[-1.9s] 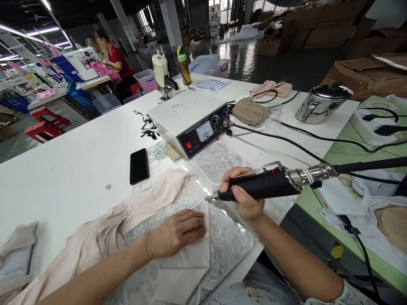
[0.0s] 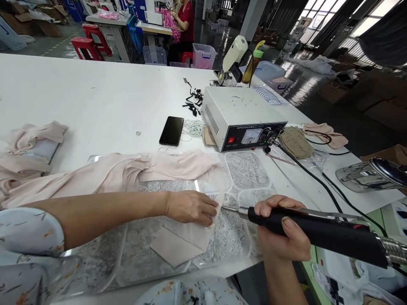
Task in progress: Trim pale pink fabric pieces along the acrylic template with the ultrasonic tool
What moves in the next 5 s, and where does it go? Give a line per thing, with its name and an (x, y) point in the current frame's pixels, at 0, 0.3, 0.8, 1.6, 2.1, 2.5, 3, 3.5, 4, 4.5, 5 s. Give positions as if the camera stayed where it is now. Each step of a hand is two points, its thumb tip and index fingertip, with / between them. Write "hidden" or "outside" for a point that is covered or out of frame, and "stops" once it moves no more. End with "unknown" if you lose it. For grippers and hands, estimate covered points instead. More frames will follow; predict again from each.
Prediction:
black handheld ultrasonic tool: (318, 230) (319, 232) (314, 230) (311, 232) (315, 238) (310, 236) (312, 241) (310, 241) (353, 272) (375, 298) (316, 260)
pale pink fabric piece: (188, 235) (188, 235) (188, 235) (187, 235) (189, 235) (188, 235) (188, 235) (188, 234) (189, 237) (192, 230) (190, 226)
left hand: (210, 223)/(207, 227) (210, 222)/(207, 228) (211, 223)/(208, 228) (210, 222)/(207, 227) (210, 221)/(207, 228) (210, 222)/(208, 227) (210, 222)/(207, 225) (210, 222)/(206, 230) (210, 229)/(214, 223) (203, 249)/(206, 235) (185, 246)/(194, 246)
right hand: (285, 219)/(283, 207) (284, 220)/(283, 208) (281, 218)/(279, 206) (279, 220)/(278, 212) (283, 226)/(278, 217) (276, 224)/(275, 217) (279, 230)/(276, 221) (276, 228)/(274, 222) (315, 254)/(311, 239) (327, 265)/(326, 251) (282, 236)/(282, 226)

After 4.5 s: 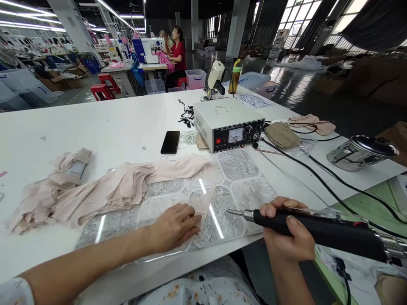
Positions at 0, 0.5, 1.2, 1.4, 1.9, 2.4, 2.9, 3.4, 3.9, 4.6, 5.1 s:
black handheld ultrasonic tool: (318, 232) (277, 215) (297, 230) (287, 221) (280, 213) (270, 206) (271, 206) (273, 204) (276, 202) (272, 199) (271, 198)
pale pink fabric piece: (189, 215) (187, 211) (197, 216) (198, 216) (197, 215) (198, 214) (198, 212) stops
left hand: (199, 228)/(202, 219) (184, 227)/(192, 228) (197, 224)/(206, 213) (196, 224)/(206, 213) (200, 217)/(207, 211) (200, 210)/(203, 213) stops
right hand: (287, 218)/(285, 207) (252, 202)/(253, 195) (273, 216)/(273, 206) (264, 210)/(264, 200) (260, 204)/(258, 194) (252, 200)/(249, 191) (254, 200)/(252, 190) (255, 196)/(253, 188) (259, 195)/(258, 187) (253, 193)/(255, 187) (252, 191)/(253, 188)

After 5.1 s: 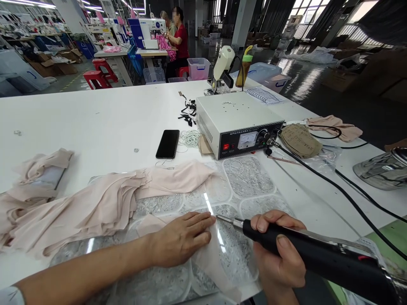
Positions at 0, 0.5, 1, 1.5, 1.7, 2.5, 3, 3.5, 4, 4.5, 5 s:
black handheld ultrasonic tool: (312, 253) (314, 254) (332, 272) (340, 279) (339, 280) (342, 282) (343, 282) (345, 287) (344, 290) (335, 264) (327, 258)
left hand: (202, 239)/(206, 239) (202, 238)/(208, 238) (203, 237)/(221, 228) (205, 238)/(220, 234) (206, 239)/(220, 236) (202, 239)/(219, 233) (203, 241)/(221, 233) (204, 241)/(220, 235) (201, 241)/(219, 240) (201, 240)/(219, 237) (205, 241)/(221, 234)
right hand: (278, 232)/(280, 227) (282, 234)/(284, 229) (295, 251)/(291, 242) (303, 259)/(295, 248) (303, 260)/(295, 249) (305, 260)/(297, 249) (306, 261)/(297, 250) (307, 265)/(298, 252) (307, 266)/(296, 254) (297, 242)/(294, 231) (286, 234)/(286, 225)

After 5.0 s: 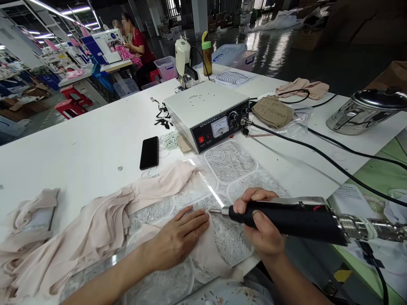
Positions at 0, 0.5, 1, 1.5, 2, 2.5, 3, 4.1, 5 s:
black handheld ultrasonic tool: (289, 219) (289, 219) (289, 219) (296, 225) (295, 228) (302, 235) (299, 235) (302, 243) (293, 245)
left hand: (197, 236)/(212, 224) (197, 238)/(213, 229) (195, 240)/(213, 231) (197, 241)/(214, 232) (197, 240)/(215, 233) (197, 241)/(214, 232) (198, 242)/(214, 233) (194, 233)/(207, 227) (191, 232)/(208, 234)
right hand: (256, 208)/(255, 201) (256, 208)/(256, 201) (255, 209)/(255, 201) (266, 214)/(262, 206) (262, 215)/(260, 211) (270, 225)/(266, 218) (267, 225)/(264, 219) (268, 233)/(265, 222) (264, 237)/(259, 226)

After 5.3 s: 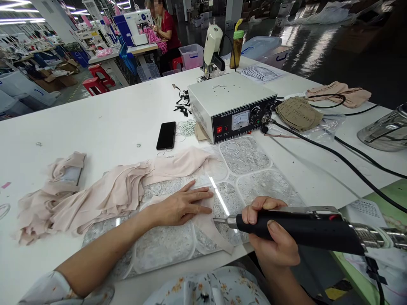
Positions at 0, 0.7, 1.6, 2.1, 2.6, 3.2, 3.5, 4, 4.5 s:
black handheld ultrasonic tool: (299, 229) (300, 226) (313, 228) (306, 227) (308, 232) (313, 235) (314, 236) (315, 238) (316, 240)
left hand: (197, 209)/(212, 214) (198, 210)/(214, 214) (199, 213)/(212, 211) (204, 240)/(216, 232) (210, 248)/(221, 233) stops
right hand: (271, 220)/(268, 211) (269, 213)/(268, 204) (281, 217)/(277, 208) (275, 220)/(273, 210) (275, 221)/(273, 212) (281, 224)/(278, 214) (280, 225)/(277, 215) (281, 226)/(278, 215) (283, 228)/(279, 218)

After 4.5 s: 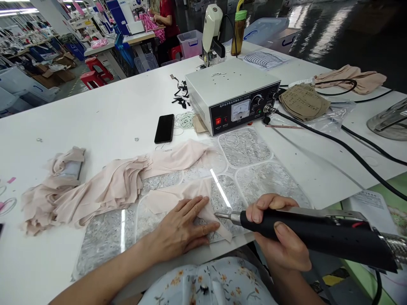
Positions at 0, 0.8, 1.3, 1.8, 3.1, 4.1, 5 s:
black handheld ultrasonic tool: (313, 232) (318, 237) (317, 238) (311, 237) (304, 239) (294, 228) (316, 245)
pale pink fabric piece: (192, 202) (192, 203) (192, 204) (191, 204) (191, 204) (189, 204) (179, 211)
left hand: (208, 239)/(218, 224) (207, 241)/(220, 225) (206, 241)/(220, 226) (206, 241)/(219, 226) (207, 240)/(219, 226) (206, 241)/(219, 227) (162, 224)/(173, 215)
right hand: (279, 220)/(275, 210) (288, 225)/(283, 213) (286, 228)/(281, 215) (279, 228)/(277, 218) (267, 220)/(266, 215) (259, 212)/(258, 207) (295, 233)/(293, 222)

